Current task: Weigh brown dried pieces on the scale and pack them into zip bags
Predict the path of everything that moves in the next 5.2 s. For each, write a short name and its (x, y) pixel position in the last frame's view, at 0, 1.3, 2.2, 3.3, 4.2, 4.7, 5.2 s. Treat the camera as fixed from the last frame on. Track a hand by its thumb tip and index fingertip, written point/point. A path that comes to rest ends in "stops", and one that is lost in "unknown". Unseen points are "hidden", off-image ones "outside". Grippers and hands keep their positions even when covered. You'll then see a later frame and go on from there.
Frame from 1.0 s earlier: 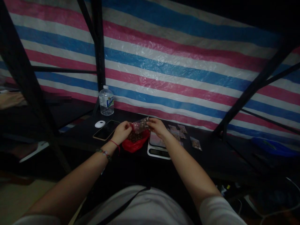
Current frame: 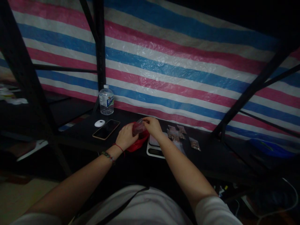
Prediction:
small clear zip bag: (139, 127) (163, 147) (190, 152) stops
small clear zip bag: (195, 144) (195, 144) (193, 142) (155, 142) (154, 153) (152, 152) (148, 142)
left hand: (137, 133)/(136, 124) (153, 145)/(152, 145) (147, 139)/(147, 139) (152, 140)/(148, 145) (159, 151)/(154, 154) (148, 149)/(146, 152) (143, 136)/(142, 140)
right hand: (144, 122)/(141, 120) (168, 140)/(166, 141) (192, 145)/(194, 144) (160, 137)/(160, 134) (152, 152)/(156, 159) (155, 152)/(159, 157) (153, 144)/(154, 135)

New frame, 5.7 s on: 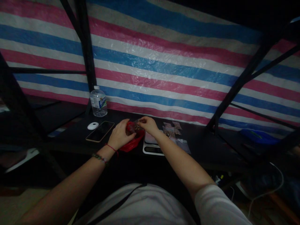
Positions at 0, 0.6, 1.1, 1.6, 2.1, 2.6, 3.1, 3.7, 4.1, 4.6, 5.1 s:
small clear zip bag: (135, 127) (130, 123) (135, 121) (137, 124) (161, 119) (184, 143) (186, 145) stops
small clear zip bag: hidden hidden hidden hidden hidden hidden (177, 131) (177, 130) (178, 128) (149, 135) (150, 141)
left hand: (134, 133)/(129, 120) (133, 134)/(127, 122) (130, 135)/(128, 134) (131, 135)/(132, 135) (133, 138)/(134, 134) (131, 135)/(131, 135) (131, 136)/(131, 136) (132, 132)/(132, 132) (132, 132)/(133, 132) (141, 136)/(143, 136) (146, 140)/(143, 144)
right hand: (138, 123)/(138, 121) (134, 117)/(133, 119) (138, 118)/(137, 119) (141, 120)/(139, 121) (168, 121)/(169, 119) (191, 145)/(191, 144) (177, 142)/(178, 137) (177, 133)/(176, 129) (181, 130)/(180, 129) (155, 134)/(153, 124) (150, 140)/(151, 137)

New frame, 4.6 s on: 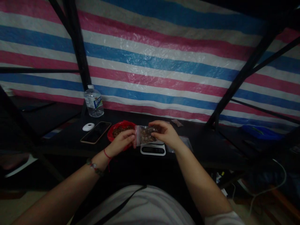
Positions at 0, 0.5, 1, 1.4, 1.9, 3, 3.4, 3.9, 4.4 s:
small clear zip bag: (146, 135) (147, 142) (145, 150) (144, 147) (138, 142) (125, 126) (124, 126) (126, 125) (132, 124)
left hand: (137, 136)/(139, 137) (142, 141)/(140, 145) (146, 146)/(143, 150) (141, 149)/(140, 154) (132, 139)/(135, 143) (128, 134)/(122, 120) (127, 133)/(122, 121) (126, 133)/(122, 124) (129, 130)/(129, 125)
right hand: (152, 134)/(149, 124) (147, 141)/(147, 137) (145, 146)/(144, 152) (147, 148)/(148, 152) (144, 142)/(144, 135) (127, 122)/(125, 125) (129, 121)/(128, 124) (132, 122)/(132, 122) (138, 120)/(135, 118)

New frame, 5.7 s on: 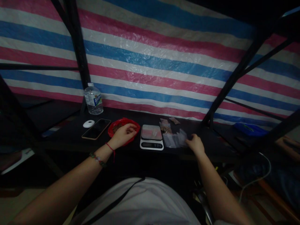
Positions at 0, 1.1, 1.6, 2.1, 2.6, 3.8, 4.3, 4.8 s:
small clear zip bag: (168, 130) (169, 120) (144, 141) (145, 142) (144, 146) (129, 118) (127, 117) (128, 116)
left hand: (137, 132)/(137, 129) (135, 131)/(136, 129) (141, 137)/(137, 141) (143, 138)/(142, 141) (141, 144)/(140, 148) (125, 131)/(125, 131) (123, 134)/(127, 130) (115, 139)/(119, 140)
right hand: (187, 139)/(191, 135) (168, 117)/(172, 113) (146, 143)/(137, 132) (141, 143)/(145, 142) (145, 145)/(147, 150) (135, 116)/(135, 113) (131, 112)/(129, 113) (133, 109)/(131, 111)

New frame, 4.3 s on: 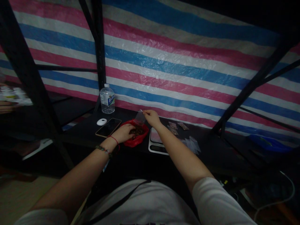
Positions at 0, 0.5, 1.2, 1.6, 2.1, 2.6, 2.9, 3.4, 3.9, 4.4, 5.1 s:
small clear zip bag: (140, 118) (140, 118) (155, 116) (196, 136) (195, 144) hidden hidden hidden hidden hidden hidden
small clear zip bag: (183, 126) (183, 126) (183, 126) (183, 126) (183, 126) (183, 123) (182, 117) (154, 136) (160, 147) (159, 148) (156, 143)
left hand: (134, 135)/(137, 131) (125, 139)/(129, 140) (134, 133)/(139, 134) (138, 135)/(138, 134) (140, 134)/(139, 134) (140, 131)/(140, 132) (139, 129)/(140, 129) (148, 132)/(148, 134) (156, 145)/(154, 151) (157, 145)/(154, 151) (148, 142)/(146, 147)
right hand: (142, 114)/(140, 115) (145, 112)/(142, 112) (160, 115)/(160, 115) (202, 140)/(202, 139) unknown

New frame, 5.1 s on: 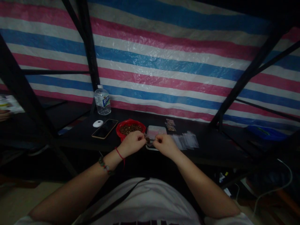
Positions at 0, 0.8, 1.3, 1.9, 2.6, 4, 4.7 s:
small clear zip bag: (150, 141) (138, 120) (134, 121) (130, 118) (189, 121) hidden hidden
small clear zip bag: (170, 122) (170, 122) (170, 122) (170, 122) (170, 122) (171, 119) (152, 130)
left hand: (144, 140)/(142, 145) (130, 124)/(131, 126) (132, 134)/(131, 131) (132, 131)/(128, 130) (134, 133)/(134, 130) (133, 127)/(134, 124) (145, 133)/(144, 134)
right hand: (154, 141)/(156, 146) (146, 120)/(147, 118) (138, 117)/(137, 116) (138, 113)/(137, 115) (196, 121)/(196, 119) (171, 119)/(171, 120) (156, 126)/(156, 126)

